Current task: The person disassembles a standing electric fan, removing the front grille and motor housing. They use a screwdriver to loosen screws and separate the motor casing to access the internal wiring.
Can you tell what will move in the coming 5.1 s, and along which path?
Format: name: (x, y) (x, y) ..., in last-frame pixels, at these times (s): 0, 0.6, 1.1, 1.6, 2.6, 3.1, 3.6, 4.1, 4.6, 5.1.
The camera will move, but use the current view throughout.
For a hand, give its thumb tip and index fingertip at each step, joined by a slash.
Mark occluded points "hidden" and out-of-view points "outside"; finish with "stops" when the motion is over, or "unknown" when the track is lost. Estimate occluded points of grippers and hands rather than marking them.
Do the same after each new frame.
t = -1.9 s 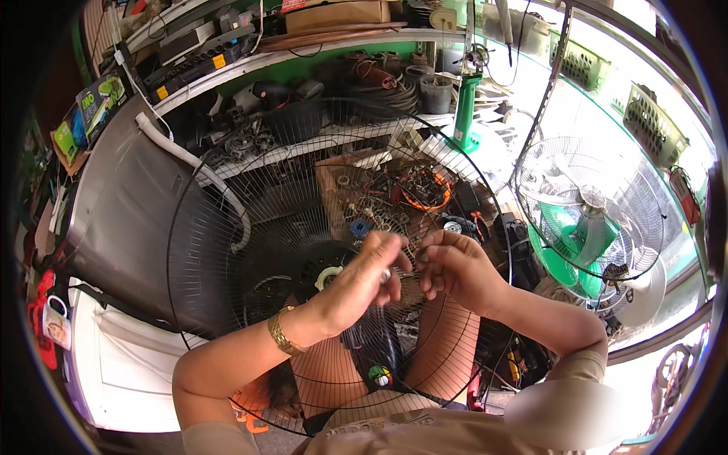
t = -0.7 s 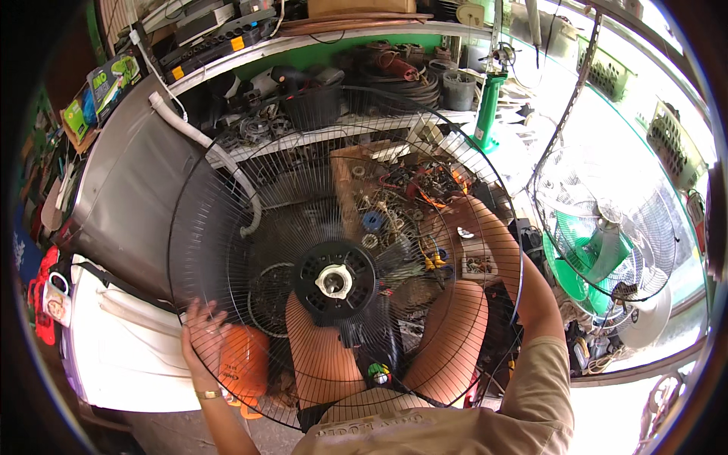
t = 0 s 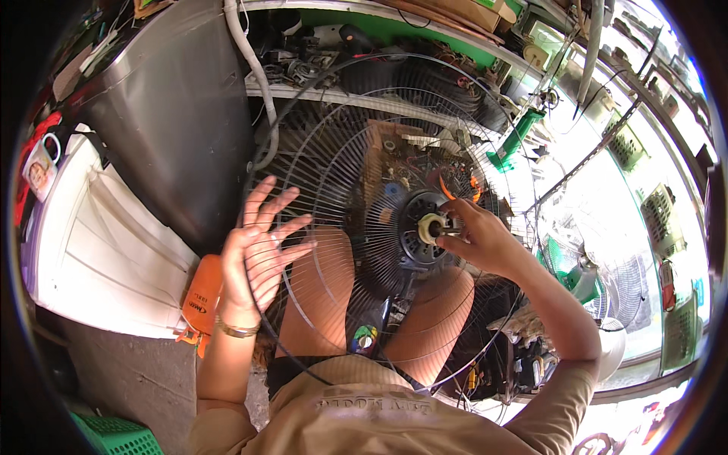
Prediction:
black standing fan with wire grille: (421, 230) (436, 246) (449, 246) (459, 259) (449, 261) (439, 258) (372, 234) (321, 217) (296, 212) (280, 210)
white plastic lock nut: (431, 229) (451, 248) (464, 255) (467, 260) (471, 271) (455, 264) (417, 233) stops
left hand: (252, 226)/(274, 179) (338, 289)/(333, 200) (406, 324)/(389, 226) (445, 359)/(450, 263) (372, 356)/(383, 272) (314, 303)/(306, 219) (220, 233)/(224, 182) (208, 220)/(206, 184) (193, 217)/(196, 196) (184, 213)/(184, 191)
right hand: (441, 247)/(447, 214) (458, 265)/(463, 235) (471, 272)/(483, 255) (478, 279)/(484, 259) (470, 271)/(472, 294) (451, 256)/(460, 282) (598, 190)/(585, 185) (477, 265)/(475, 258) (500, 344)/(490, 352) (482, 350)/(480, 347)

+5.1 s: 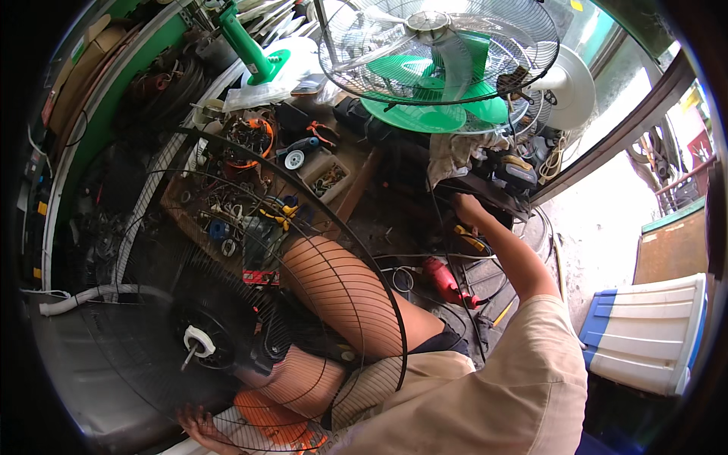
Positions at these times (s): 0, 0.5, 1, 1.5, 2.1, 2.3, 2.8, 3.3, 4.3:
black standing fan with wire grille: (207, 336) (195, 346) (210, 349) (236, 312) (217, 289) (238, 268) (308, 190) (280, 240) (215, 285)
left hand: (187, 421)/(174, 408) (181, 425)/(173, 410) (198, 441)/(186, 426) (203, 429)/(188, 423) (164, 402)/(148, 386) (152, 402)/(138, 372) (264, 392)/(262, 387) (250, 383)/(250, 374) (208, 440)/(177, 400)
right hand: (455, 203)/(452, 201) (493, 220)/(486, 226) (496, 321)/(498, 324) (478, 248)/(491, 253) (383, 136)/(355, 140) (403, 131)/(388, 126) (395, 118)/(385, 112) (367, 132)/(354, 130) (369, 144)/(351, 140)

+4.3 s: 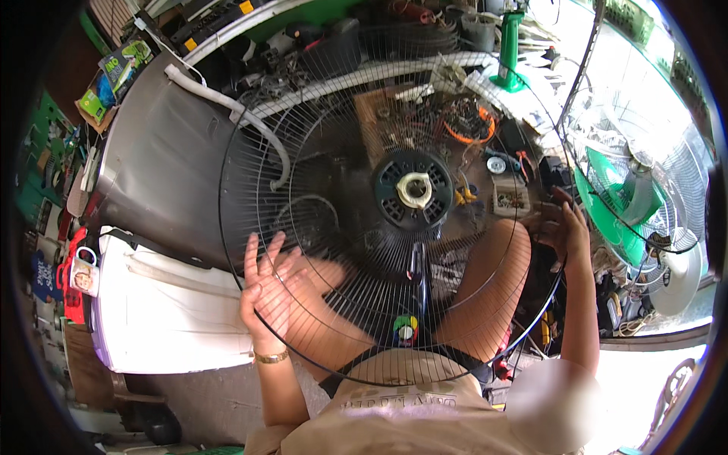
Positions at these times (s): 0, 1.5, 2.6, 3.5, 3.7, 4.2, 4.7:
black standing fan with wire grille: (413, 190) (392, 188) (305, 220) (308, 224) (311, 227) (326, 214) (334, 209)
orange and black pliers: (524, 165) (524, 165) (524, 165) (522, 158) (520, 157) (541, 136) (476, 84)
left hand: (253, 286)/(256, 234) (234, 280)/(242, 233) (226, 306)/(222, 272) (228, 308)/(220, 281) (226, 317)/(214, 288) (239, 318)/(224, 287) (269, 351)/(236, 305)
right hand: (565, 203)/(553, 189) (552, 195)/(546, 180) (478, 160)/(455, 164) (521, 162)/(523, 157) (519, 169)/(520, 165) (541, 153)/(549, 148) (490, 106)/(457, 83)

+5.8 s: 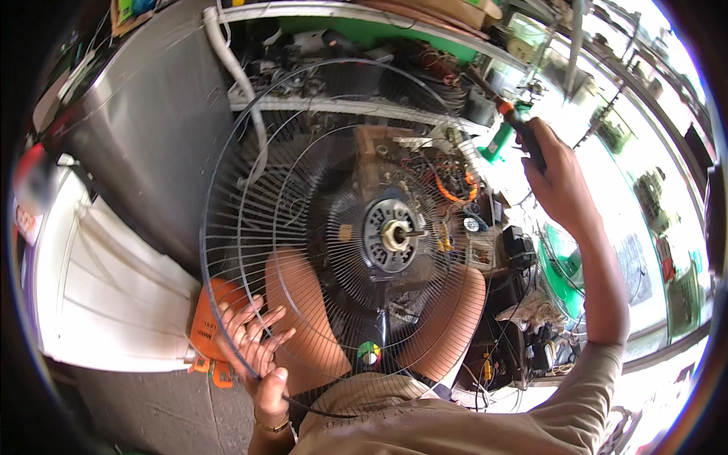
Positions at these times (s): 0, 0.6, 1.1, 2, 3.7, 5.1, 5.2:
black standing fan with wire grille: (389, 235) (328, 233) (333, 232) (312, 240) (388, 233) (404, 244) (401, 245)
white plastic lock nut: (396, 235) (396, 235) (396, 235) (328, 233) (411, 241) stops
orange and black pliers: (512, 116) (465, 215) (466, 223) (469, 239) stops
yellow and black screwdriver: hidden hidden hidden hidden (555, 193) (468, 205) (515, 131)
left hand: (280, 368)/(224, 311) (206, 323)/(182, 283) (298, 257)/(287, 219) (307, 248)/(295, 238) (203, 210)/(233, 165) (260, 199)/(279, 157) (255, 205)/(275, 159)
right hand: (529, 161)/(521, 135) (460, 234)/(465, 219) (418, 195)/(420, 171) (320, 255)/(312, 221) (565, 203)/(558, 192) (489, 225)/(486, 172) (507, 169)/(522, 111)

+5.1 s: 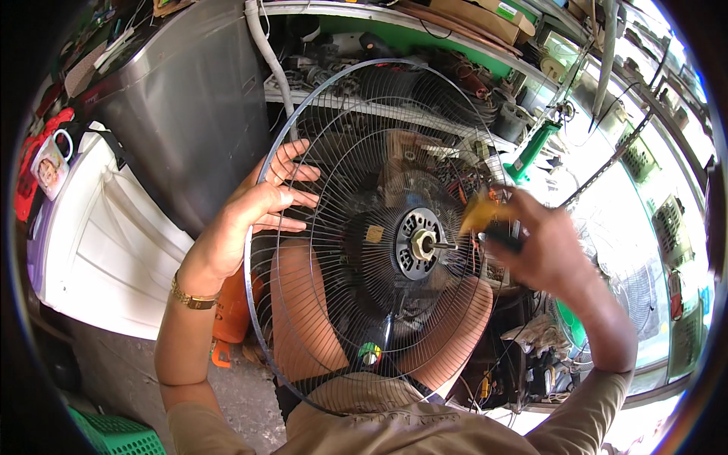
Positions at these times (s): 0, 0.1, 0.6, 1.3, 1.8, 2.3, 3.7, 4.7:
black standing fan with wire grille: (414, 243) (411, 244) (412, 246) (419, 246) (416, 243) (389, 245) (406, 255) (412, 257)
orange and black pliers: (482, 252) (482, 252) (482, 252) (482, 252) (482, 252) (467, 242) (456, 272) (462, 267)
yellow and black screwdriver: (482, 216) (531, 148) (459, 268) (469, 207) (556, 221) (458, 214) stops
left hand: (282, 184)/(305, 149) (277, 189)/(301, 151) (281, 191)/(305, 152) (273, 193)/(300, 152) (238, 197)/(270, 154) (216, 213)/(240, 166) (285, 199)/(309, 160) (275, 199)/(303, 159)
right hand: (500, 237)/(502, 184) (521, 182)/(540, 126) (505, 262)/(491, 229) (513, 219)/(509, 194) (542, 230)/(553, 222) (457, 247)/(468, 240) (502, 247)/(482, 241) (498, 265)/(473, 258)

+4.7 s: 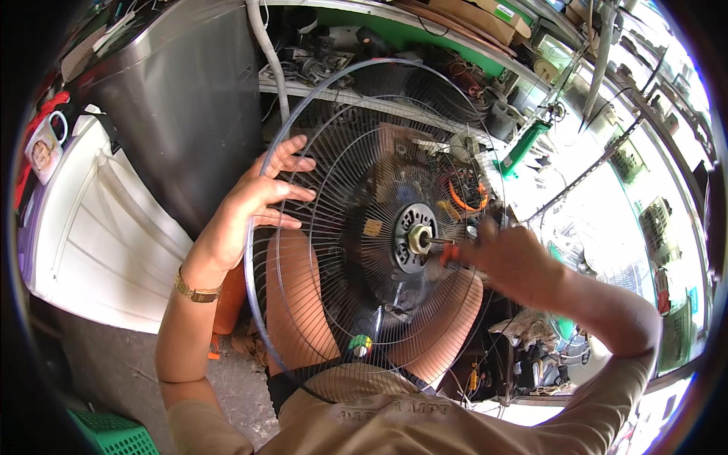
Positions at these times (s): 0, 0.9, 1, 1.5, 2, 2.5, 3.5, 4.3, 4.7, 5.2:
black standing fan with wire grille: (412, 238) (336, 222) (337, 223) (338, 221) (333, 221) (330, 224) (405, 232) (409, 236) stops
white plastic lock nut: (420, 238) (420, 238) (420, 238) (347, 211) (340, 210) (348, 208) (412, 233) (425, 237) (423, 239) (418, 242)
orange and black pliers: (453, 254) (457, 236) (442, 238) (449, 230) (449, 230) hidden hidden hidden hidden hidden
left hand: (279, 180)/(303, 143) (205, 182)/(210, 161) (204, 185)/(198, 153) (330, 235)/(325, 210) (331, 236)/(315, 218) (334, 233)/(314, 223) (258, 253)/(270, 188) (325, 305)/(312, 200) (295, 289)/(293, 194) (278, 300)/(282, 199)
right hand: (489, 251)/(465, 244) (462, 252)/(463, 235) (446, 251)/(447, 233) (456, 194)/(461, 175) (342, 240)/(335, 208) (342, 236)/(324, 210) (402, 218)/(412, 224) (429, 266)/(442, 246) (428, 252)/(422, 226) (416, 254)/(413, 225)

